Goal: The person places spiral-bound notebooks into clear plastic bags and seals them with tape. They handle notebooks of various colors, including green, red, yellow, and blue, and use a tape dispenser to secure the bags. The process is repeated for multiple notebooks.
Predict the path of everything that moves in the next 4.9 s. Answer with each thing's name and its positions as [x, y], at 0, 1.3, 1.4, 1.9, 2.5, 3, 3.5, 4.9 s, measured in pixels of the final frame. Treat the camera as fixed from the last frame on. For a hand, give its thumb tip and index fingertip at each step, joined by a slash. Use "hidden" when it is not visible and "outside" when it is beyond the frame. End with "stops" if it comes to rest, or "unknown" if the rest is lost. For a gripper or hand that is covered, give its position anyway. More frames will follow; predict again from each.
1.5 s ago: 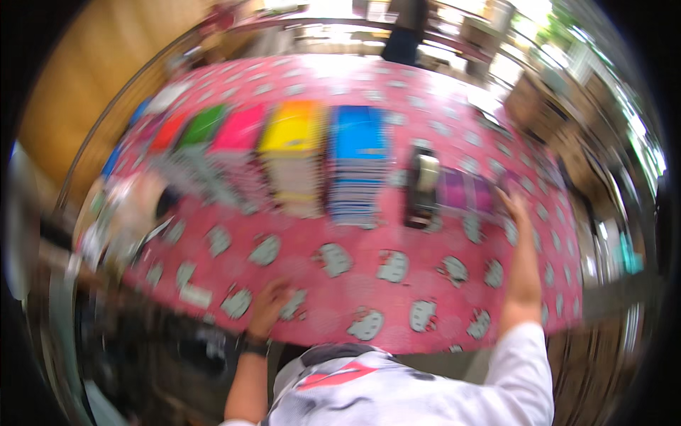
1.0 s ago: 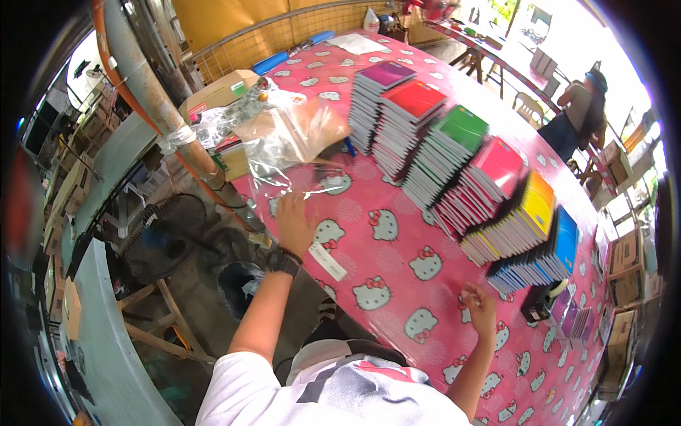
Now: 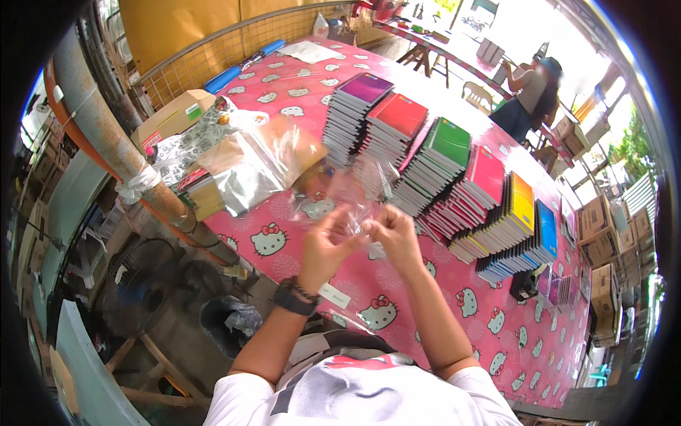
clear plastic wrapping sheet: [349, 197] [416, 265] [409, 279] [409, 302] [393, 306] [398, 318] stops
purple spiral notebook: [365, 88] [365, 88] [365, 88] [365, 88] [365, 88] [309, 159] [315, 195] hidden
red spiral notebook: [398, 114] [398, 114] [398, 114] [398, 114] [398, 114] [398, 114] [377, 191] [417, 280]
green spiral notebook: [448, 142] [448, 142] [448, 142] [448, 142] [448, 142] [448, 142] [448, 142] [399, 276]
left hand: [356, 233]/[351, 219] [391, 280]/[401, 269] [388, 291]/[397, 277] [380, 297]/[381, 272] [376, 313]/[389, 302] [297, 198]/[321, 183] [310, 198]/[311, 188] [389, 259]/[391, 266]
right hand: [370, 214]/[379, 224] [379, 309]/[379, 291] [390, 310]/[393, 293] [422, 310]/[436, 291] [365, 146]/[364, 136] [327, 158]/[329, 139] [402, 184]/[402, 172] [408, 295]/[416, 295]

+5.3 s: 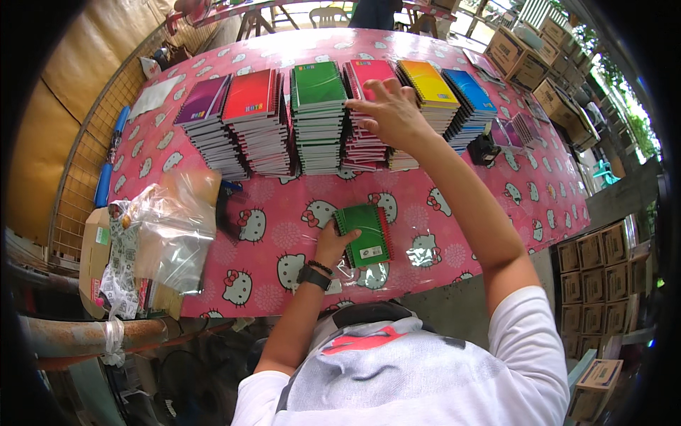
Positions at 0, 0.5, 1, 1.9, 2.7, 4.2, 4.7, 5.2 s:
clear plastic wrapping sheet: [388, 268] [388, 268] [388, 268] [388, 268] [388, 268] [388, 268] [388, 268] [399, 242]
green spiral notebook: [363, 235] [358, 236] [380, 222] hidden hidden hidden hidden hidden
pink spiral notebook: [372, 77] [381, 126] [358, 236] [378, 242] hidden hidden hidden hidden
yellow spiral notebook: [428, 82] [428, 82] [428, 82] [358, 236] [376, 253] hidden hidden hidden
blue spiral notebook: [469, 91] [469, 91] [469, 91] [469, 91] [361, 226] [373, 225] [363, 221] [365, 223]
left hand: [358, 231]/[349, 220] [347, 226]/[343, 218] [353, 229]/[344, 219] [345, 236]/[341, 218] [335, 216]/[339, 216] [370, 256]/[350, 222] [359, 222]/[350, 223] [350, 223]/[330, 222]
right hand: [364, 122]/[352, 103] [414, 138]/[428, 143] [433, 90]/[444, 88] [427, 167]/[420, 150] [391, 229]/[383, 220] [371, 258]/[373, 217] [405, 213]/[411, 208] [403, 224]/[403, 214]

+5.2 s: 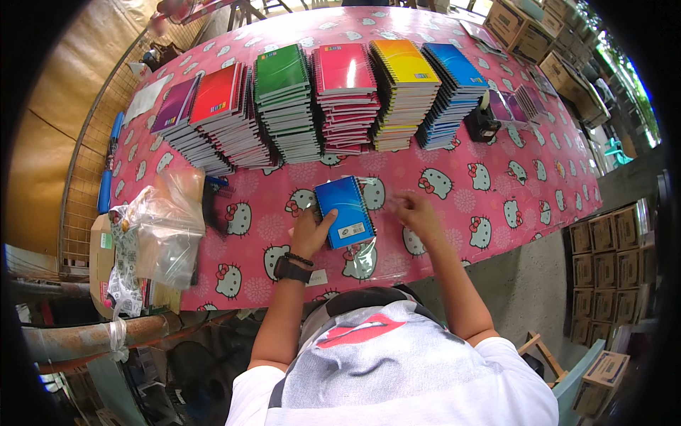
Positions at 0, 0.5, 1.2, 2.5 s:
clear plastic wrapping sheet: [375, 234] [335, 240] [309, 248] [305, 214]
blue spiral notebook: [345, 212] [340, 211] [334, 216] [329, 211]
left hand: [335, 211]/[318, 209] [343, 214]/[321, 198] [286, 228]/[267, 217] [323, 221]/[316, 200]
right hand: [393, 209]/[393, 197] [361, 218]/[355, 200] [351, 215]/[346, 188] [350, 219]/[345, 213]

